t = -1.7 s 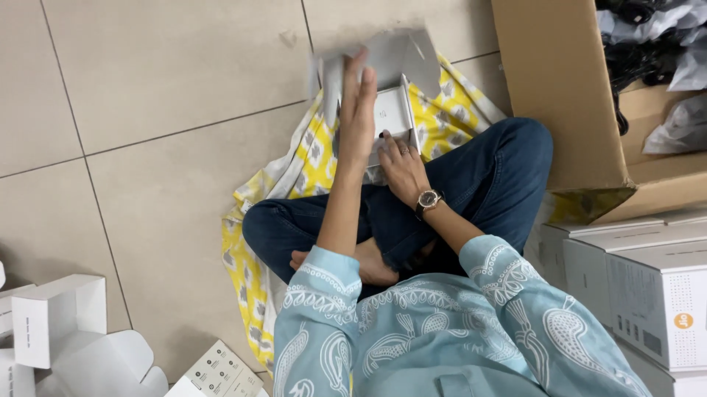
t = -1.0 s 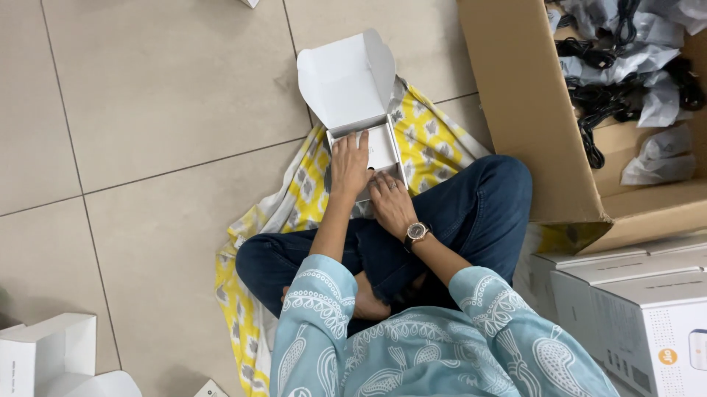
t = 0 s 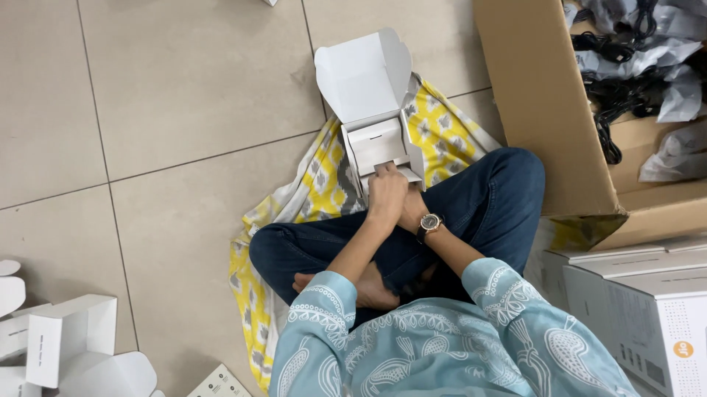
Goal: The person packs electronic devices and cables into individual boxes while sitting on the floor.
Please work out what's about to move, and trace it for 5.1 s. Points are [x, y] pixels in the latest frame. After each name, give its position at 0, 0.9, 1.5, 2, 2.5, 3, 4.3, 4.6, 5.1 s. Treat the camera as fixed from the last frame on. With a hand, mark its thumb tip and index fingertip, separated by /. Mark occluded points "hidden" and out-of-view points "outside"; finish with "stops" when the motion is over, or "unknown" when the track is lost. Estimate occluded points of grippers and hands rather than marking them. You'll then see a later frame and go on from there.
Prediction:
coiled black cable: [609, 143] [609, 143] [609, 143] [609, 143] [609, 143] [609, 143] [594, 107] [650, 84] [406, 157]
adapter in translucent plastic bag: hidden hidden hidden hidden [595, 106] hidden [567, 114] [627, 87] [389, 178]
left hand: [393, 184]/[389, 181] [384, 177]/[380, 173] [385, 166]/[382, 164] [377, 165]/[378, 164] [413, 158]/[408, 130] [584, 178]/[596, 141] [586, 185]/[617, 138] [566, 175]/[558, 137] [402, 190]/[397, 178]
right hand: [384, 204]/[382, 189] [377, 197]/[385, 191] [382, 200]/[389, 189] [380, 200]/[382, 187] [400, 183]/[398, 173] [682, 13]/outside [579, 112]/[585, 116] [634, 74]/[650, 78] [393, 171]/[397, 159]

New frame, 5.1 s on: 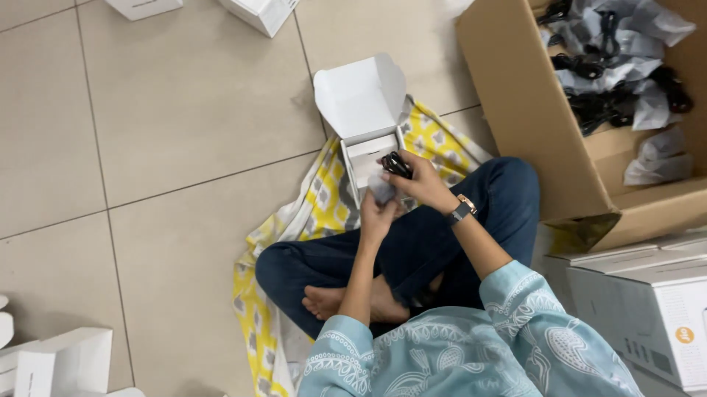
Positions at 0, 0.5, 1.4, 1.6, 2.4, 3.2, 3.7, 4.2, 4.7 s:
coiled black cable: [397, 165] [378, 172] [385, 163] stops
adapter in translucent plastic bag: [381, 187] [360, 213] [393, 224] [392, 221] [384, 212] [386, 211] [374, 171] [377, 162] [373, 158]
left hand: [394, 198]/[389, 186] [365, 217]/[346, 201] [378, 212]/[375, 211] [374, 212]/[373, 211] [369, 208]/[364, 195] [401, 222]/[375, 201] [382, 180]/[362, 156] [379, 176]/[372, 153] [375, 169]/[359, 152]
right hand: [385, 178]/[388, 166] [373, 177]/[380, 156] [389, 205]/[389, 212] [387, 203]/[394, 213] [390, 229]/[385, 201] [396, 227]/[386, 193] [391, 195]/[394, 175] stops

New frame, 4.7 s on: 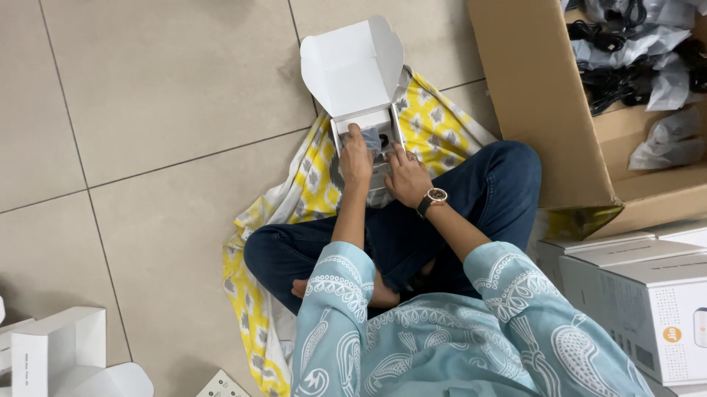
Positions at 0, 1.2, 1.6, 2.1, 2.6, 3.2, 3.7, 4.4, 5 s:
left hand: [371, 151]/[354, 133] [371, 141]/[365, 125] [366, 175]/[372, 135] [368, 160]/[363, 123] [361, 111]/[338, 101] [366, 170]/[345, 149] [375, 174]/[360, 161] [377, 189]/[369, 179] [362, 169]/[328, 151]
right hand: [384, 177]/[389, 155] [381, 173]/[403, 135] [386, 173]/[403, 133] [387, 175]/[404, 134] [386, 174]/[404, 136] [384, 172]/[396, 143] [404, 147]/[404, 136] [404, 172]/[402, 163] [384, 151]/[397, 119]

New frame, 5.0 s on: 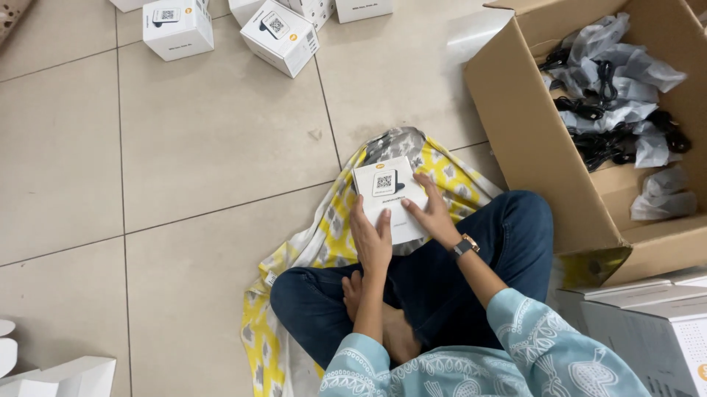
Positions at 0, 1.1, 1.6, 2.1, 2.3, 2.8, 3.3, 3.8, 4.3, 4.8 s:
white JioVoiceBox box: [390, 196] [393, 205] [393, 201] [391, 201] [395, 201] [423, 196] outside outside outside outside
white JioVoiceBox box: [676, 346] [676, 346] [676, 346] [676, 346] [676, 346] [676, 346] [676, 346] [676, 346] [676, 346] outside
left hand: [388, 214]/[359, 198] [407, 244]/[379, 228] [402, 243]/[369, 228] [399, 239]/[367, 227] [385, 230]/[371, 229] [382, 234]/[374, 222] [539, 258]/[523, 214] outside [683, 333]/[668, 322] [628, 392]/[646, 337]
right hand: [406, 202]/[417, 174] [405, 228]/[422, 215] [402, 239]/[422, 216] [404, 237]/[422, 217] [407, 225]/[420, 215] [419, 221]/[432, 210] [599, 287]/[652, 270] [641, 396]/[666, 386] [611, 388]/[628, 375] [653, 385]/[663, 380]

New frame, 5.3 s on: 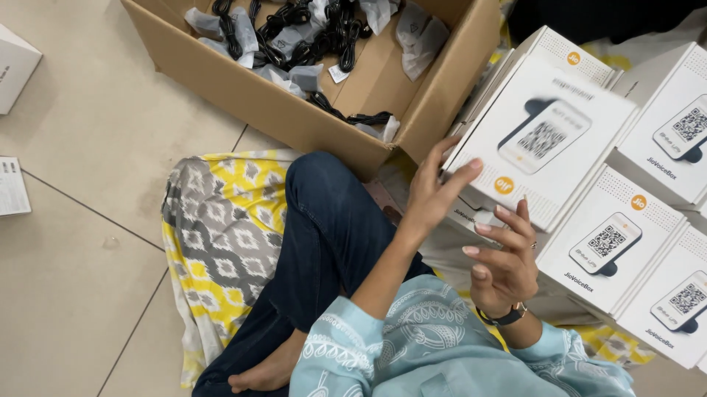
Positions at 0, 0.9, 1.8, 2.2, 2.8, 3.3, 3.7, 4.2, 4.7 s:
white JioVoiceBox box: [12, 185] [12, 185] [12, 185] outside [164, 245] [184, 234] [227, 237] [255, 225] [255, 224]
left hand: [476, 166]/[461, 139] [295, 208]/[292, 198] [128, 227]/[75, 233] [73, 196]/outside [178, 247]/[110, 267] [215, 236]/[160, 247] [251, 249]/[190, 261] [267, 267]/[268, 259] [279, 257]/[284, 254]
right hand: [477, 259]/[472, 247] [326, 230]/[321, 221] [281, 261]/[246, 205] [292, 253]/[259, 202] [284, 262]/[255, 206] [286, 262]/[257, 208] [308, 239]/[294, 199] [269, 216]/[265, 227] [266, 215]/[267, 222]

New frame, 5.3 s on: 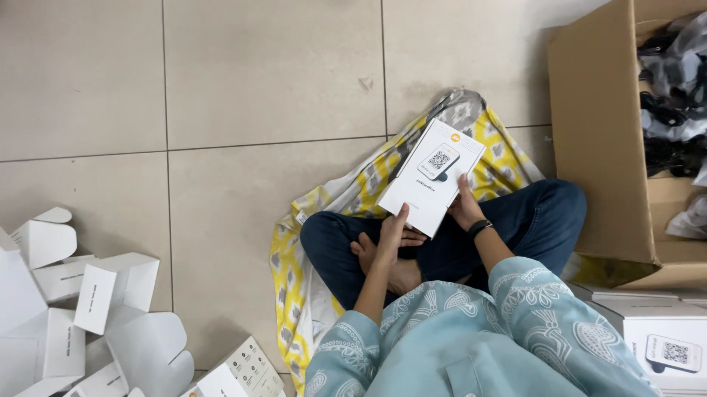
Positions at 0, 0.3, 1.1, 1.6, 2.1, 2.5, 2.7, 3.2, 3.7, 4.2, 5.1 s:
white JioVoiceBox box: [434, 174] [442, 162] [440, 177] [424, 174] [423, 174] [418, 172] [419, 176] [424, 176] [417, 170] stops
left hand: [401, 206]/[414, 216] [424, 188]/[434, 203] [445, 212]/[455, 218] [439, 172]/[431, 154] [418, 172]/[426, 151] [415, 194]/[415, 193] [416, 195]/[415, 193] [420, 196]/[427, 182] [603, 213]/[647, 188] [577, 227]/[635, 193] [574, 228]/[629, 193]
right hand: [466, 174]/[443, 177] [478, 178]/[456, 182] [429, 207]/[424, 200] [414, 218]/[419, 199] [417, 210]/[417, 200] [412, 215]/[416, 210] [416, 222]/[413, 212] [418, 221]/[418, 212] [679, 184]/[683, 172] [581, 150]/[608, 140] [597, 122]/[594, 113]

